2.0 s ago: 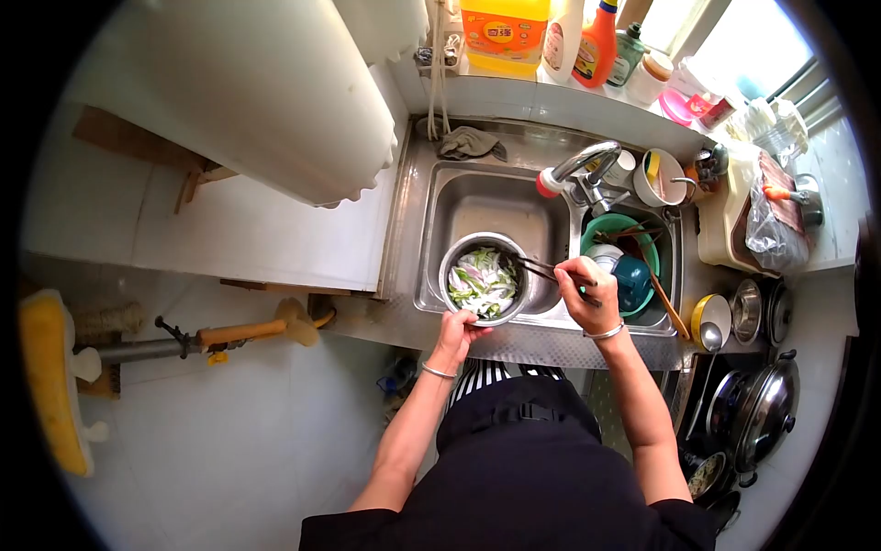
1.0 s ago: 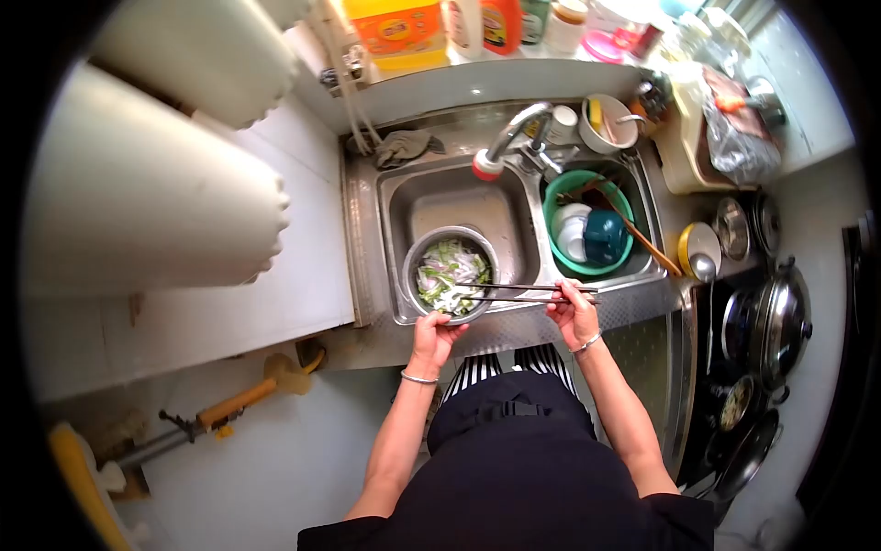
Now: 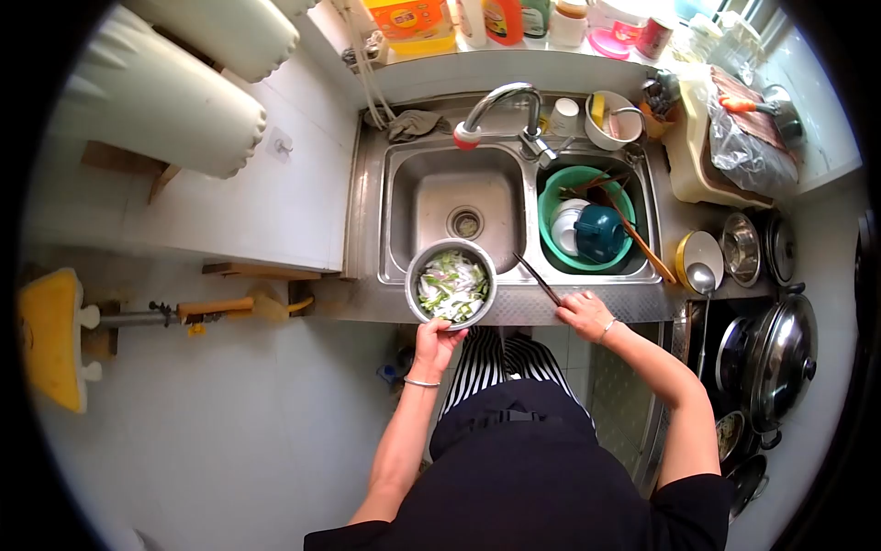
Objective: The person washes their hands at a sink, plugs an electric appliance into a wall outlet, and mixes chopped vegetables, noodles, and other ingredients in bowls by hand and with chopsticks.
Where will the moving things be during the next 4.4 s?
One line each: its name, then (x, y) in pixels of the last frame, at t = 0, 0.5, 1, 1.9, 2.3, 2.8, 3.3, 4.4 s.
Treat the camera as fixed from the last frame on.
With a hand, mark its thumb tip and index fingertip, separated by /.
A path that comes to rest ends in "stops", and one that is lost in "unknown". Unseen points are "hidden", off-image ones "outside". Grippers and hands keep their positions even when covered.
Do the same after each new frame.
blue metal bowl of chopped vegetables: (452, 284) (458, 265) (459, 250) (476, 235) (471, 234) (459, 222) (441, 204) (396, 194)
left hand: (445, 322)/(452, 315) (467, 304)/(473, 300) (422, 247)/(436, 243) (480, 231)/(463, 204) (489, 230)/(467, 204) (483, 220)/(461, 195) (470, 200)/(441, 176) (405, 193)/(415, 180)
right hand: (571, 320)/(563, 312) (473, 291)/(472, 284) (490, 255)/(487, 254) (501, 243)/(506, 235) (495, 239)/(505, 224) (478, 218)/(494, 196) (452, 200)/(464, 166) (390, 208)/(380, 165)

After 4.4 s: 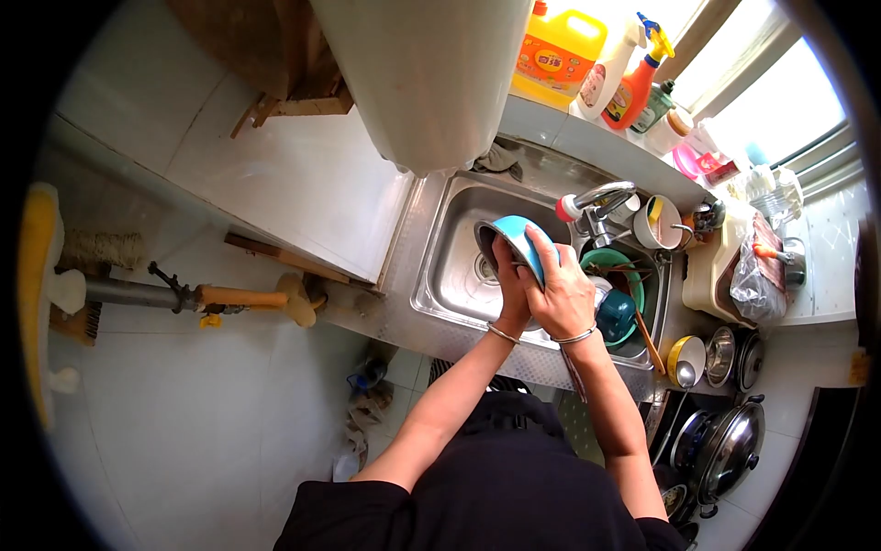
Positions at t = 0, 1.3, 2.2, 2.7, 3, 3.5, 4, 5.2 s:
blue metal bowl of chopped vegetables: (516, 252) (529, 274) (542, 280) (531, 280) (538, 272) (532, 260) (517, 257) (547, 265)
left hand: (511, 248)/(521, 237) (554, 282)/(546, 256) (545, 278)/(544, 264) (557, 285)/(541, 259) (565, 270)/(549, 251) (552, 253)/(548, 240) (532, 254)/(537, 236) (574, 276)/(573, 265)
right hand: (526, 273)/(536, 229) (562, 276)/(568, 253) (571, 290)/(580, 270) (559, 292)/(575, 269) (563, 285)/(581, 257) (553, 277)/(566, 238) (536, 281)/(545, 238) (583, 275)/(580, 261)

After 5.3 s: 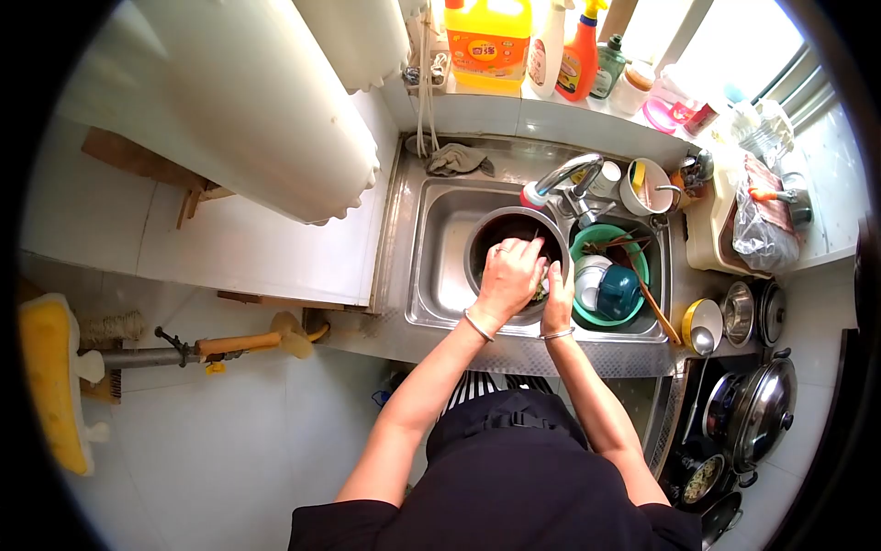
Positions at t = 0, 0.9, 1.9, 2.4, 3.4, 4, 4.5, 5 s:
blue metal bowl of chopped vegetables: (518, 259) (502, 265) (495, 264) (481, 270) (495, 268) (502, 272) (492, 269) (492, 257)
left hand: (543, 263)/(540, 248) (531, 271)/(491, 240) (537, 258)/(513, 238) (526, 263)/(503, 243) (521, 272)/(501, 244) (525, 296)/(530, 269) (522, 264)/(496, 240) (524, 249)/(503, 231)
right hand: (557, 264)/(557, 247) (537, 274)/(549, 251) (518, 283)/(529, 243) (510, 292)/(516, 251) (537, 271)/(531, 260) (541, 273)/(540, 262) (522, 279)/(534, 256) (518, 272)/(531, 240)

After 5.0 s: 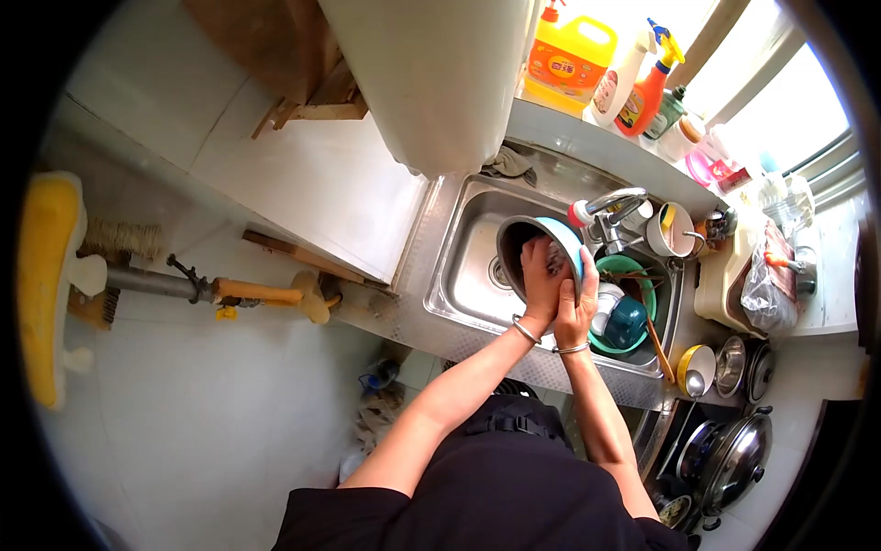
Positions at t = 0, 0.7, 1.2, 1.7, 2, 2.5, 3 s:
blue metal bowl of chopped vegetables: (541, 260) (536, 257) (536, 281) (522, 288) (521, 293) (565, 345) (589, 467)
left hand: (570, 260)/(553, 239) (563, 255)/(552, 244) (540, 278)/(541, 261) (518, 275)/(521, 270) (517, 288)/(542, 282) (574, 349)/(588, 338) (591, 443)/(599, 436)
right hand: (567, 279)/(584, 252) (560, 282)/(577, 249) (567, 291)/(559, 285) (548, 294)/(543, 287) (549, 306)/(543, 299) (578, 366)/(577, 351) (595, 487)/(591, 470)

